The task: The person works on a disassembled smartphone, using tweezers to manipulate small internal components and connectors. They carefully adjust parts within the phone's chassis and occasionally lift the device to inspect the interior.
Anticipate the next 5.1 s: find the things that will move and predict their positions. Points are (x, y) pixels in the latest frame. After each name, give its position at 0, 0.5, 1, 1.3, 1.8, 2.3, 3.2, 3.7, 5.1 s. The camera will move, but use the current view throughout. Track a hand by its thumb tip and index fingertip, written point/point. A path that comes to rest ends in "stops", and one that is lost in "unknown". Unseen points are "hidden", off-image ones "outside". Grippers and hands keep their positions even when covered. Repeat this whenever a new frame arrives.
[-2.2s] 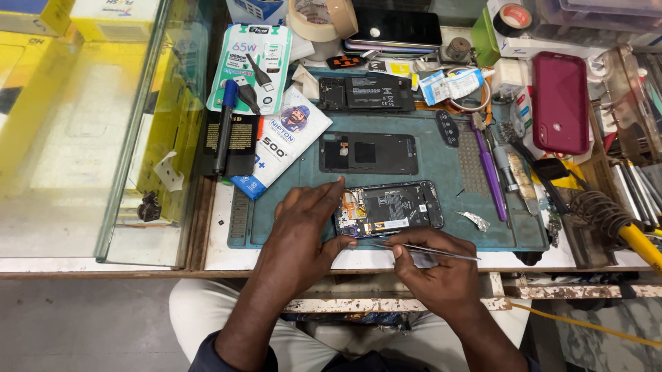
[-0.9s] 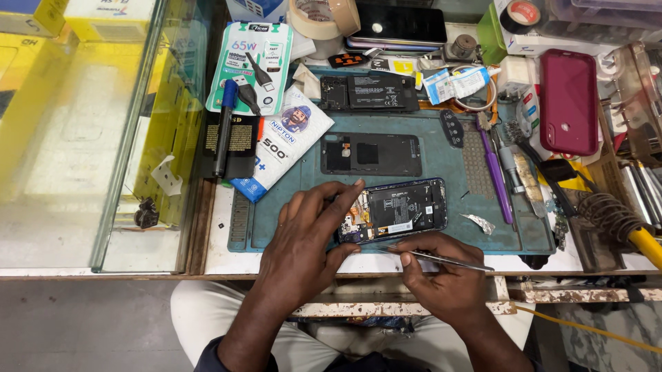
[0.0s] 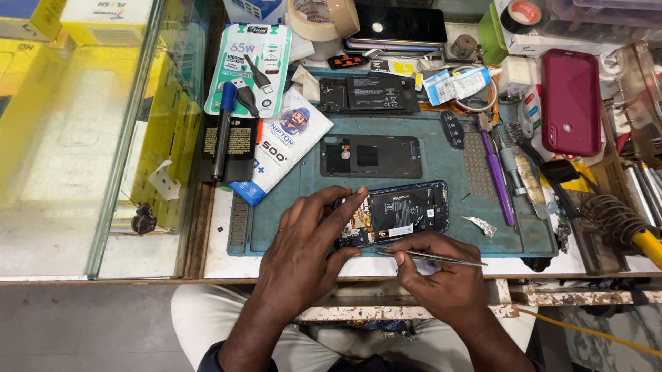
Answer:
opened smartphone chassis with exposed battery: (394, 214) (393, 214) (396, 225) (397, 237) (386, 254) (386, 254) (386, 254) (382, 247) (383, 240)
metal tweezers: (434, 257) (435, 256) (403, 196) (385, 161) (370, 169) (378, 256) (403, 258) (392, 251) (387, 244)
tiny black and gold phone component: hidden hidden hidden hidden hidden (360, 240) (372, 253) hidden hidden
left hand: (356, 258)/(363, 190) (356, 257)/(361, 187) (351, 256)/(352, 188) (353, 256)/(344, 187) (354, 253)/(334, 192) (346, 245)/(348, 234) (357, 262)/(357, 251) (341, 249)/(335, 216) (358, 251)/(328, 178)
right hand: (399, 256)/(398, 249) (400, 257)/(401, 250) (461, 167)/(450, 172) (381, 172)/(390, 164) (376, 187)/(379, 177) (375, 258)/(378, 241) (395, 263)/(390, 250) (398, 264)/(397, 249) (397, 257)/(393, 241)

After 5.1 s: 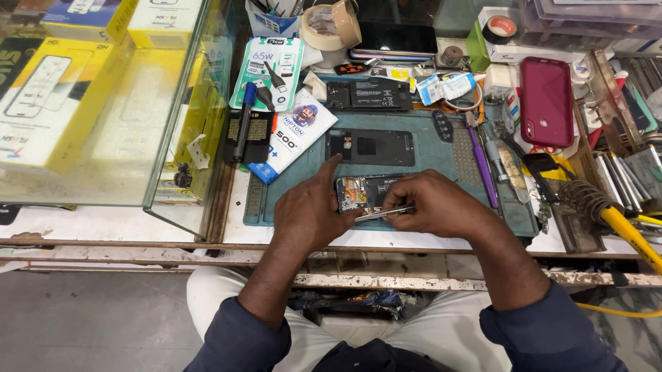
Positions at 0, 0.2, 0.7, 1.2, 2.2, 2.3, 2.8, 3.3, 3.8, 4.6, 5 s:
metal tweezers: (386, 213) (391, 208) (388, 202) (388, 201) (385, 211) (385, 211) (387, 212) (382, 225) (380, 231) (385, 227) (388, 226)
left hand: (360, 217)/(334, 155) (360, 219)/(330, 153) (363, 222)/(327, 150) (364, 221)/(328, 151) (354, 213)/(331, 150) (355, 213)/(329, 151) (361, 217)/(324, 148) (363, 218)/(323, 149) (366, 220)/(321, 147) (367, 222)/(324, 144) (366, 217)/(326, 146)

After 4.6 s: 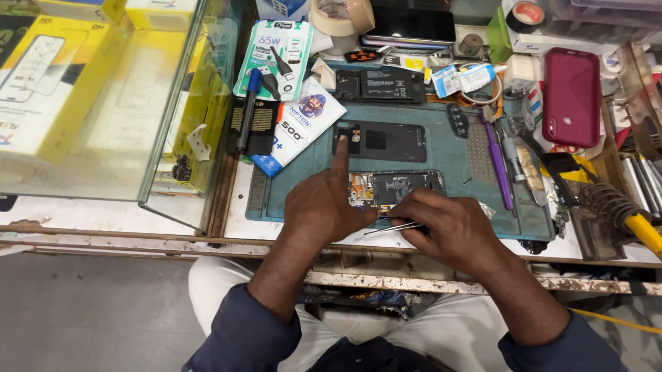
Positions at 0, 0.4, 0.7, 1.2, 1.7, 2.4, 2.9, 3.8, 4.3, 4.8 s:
metal tweezers: (393, 227) (395, 225) (389, 224) (403, 218) (451, 208) (442, 227) (415, 233) (410, 231) (421, 228) (402, 236)
right hand: (400, 233)/(395, 213) (398, 232)/(399, 217) (399, 230)/(397, 212) (406, 223)/(399, 208) (439, 207)/(427, 209) (415, 216)/(408, 199) (392, 227)/(394, 216) (392, 228)/(392, 218) (403, 223)/(402, 211) (398, 233)/(391, 219)

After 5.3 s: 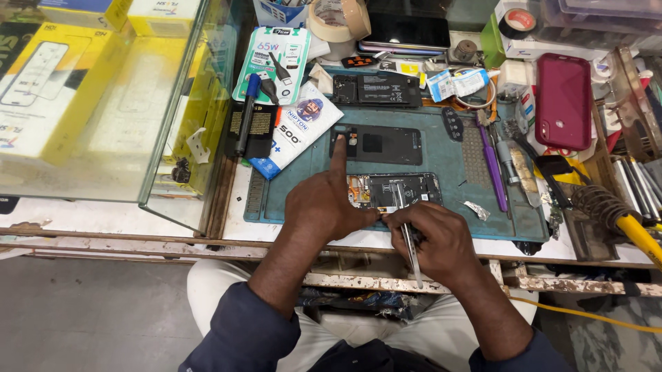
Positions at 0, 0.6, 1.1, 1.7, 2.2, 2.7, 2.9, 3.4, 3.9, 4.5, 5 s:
metal tweezers: (409, 238) (411, 235) (405, 231) (424, 174) (434, 167) (432, 223) stops
left hand: (375, 221)/(332, 137) (357, 219)/(339, 151) (352, 228)/(348, 183) (352, 227)/(345, 162) (355, 228)/(351, 152) (358, 224)/(366, 158) (359, 223)/(367, 159) (359, 221)/(367, 157) (360, 224)/(367, 157) (358, 224)/(362, 154) (358, 223)/(362, 153)
right hand: (391, 232)/(396, 222) (389, 227)/(395, 215) (389, 225)/(394, 215) (408, 165)/(417, 153) (422, 144)/(418, 136) (409, 229)/(406, 221) (401, 224)/(400, 221) stops

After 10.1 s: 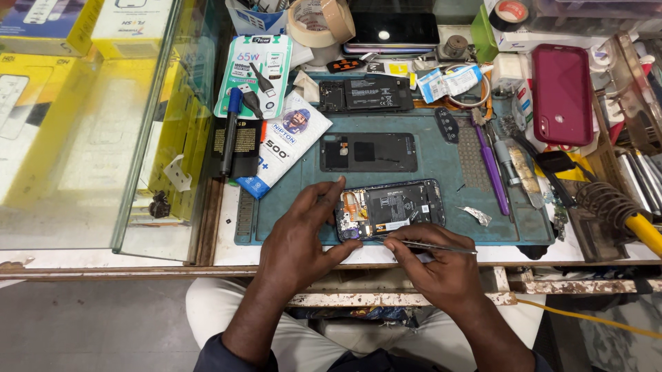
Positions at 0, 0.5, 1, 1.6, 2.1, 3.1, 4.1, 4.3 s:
metal tweezers: (424, 246) (430, 247) (428, 245) (422, 248) (419, 248) (417, 247) (392, 156) (421, 158)
right hand: (392, 243)/(394, 237) (395, 243)/(397, 237) (393, 243)/(397, 237) (387, 246)/(388, 238) (385, 247)/(386, 240) (386, 248)/(387, 240) (401, 167)/(401, 154) (411, 170)/(410, 162)

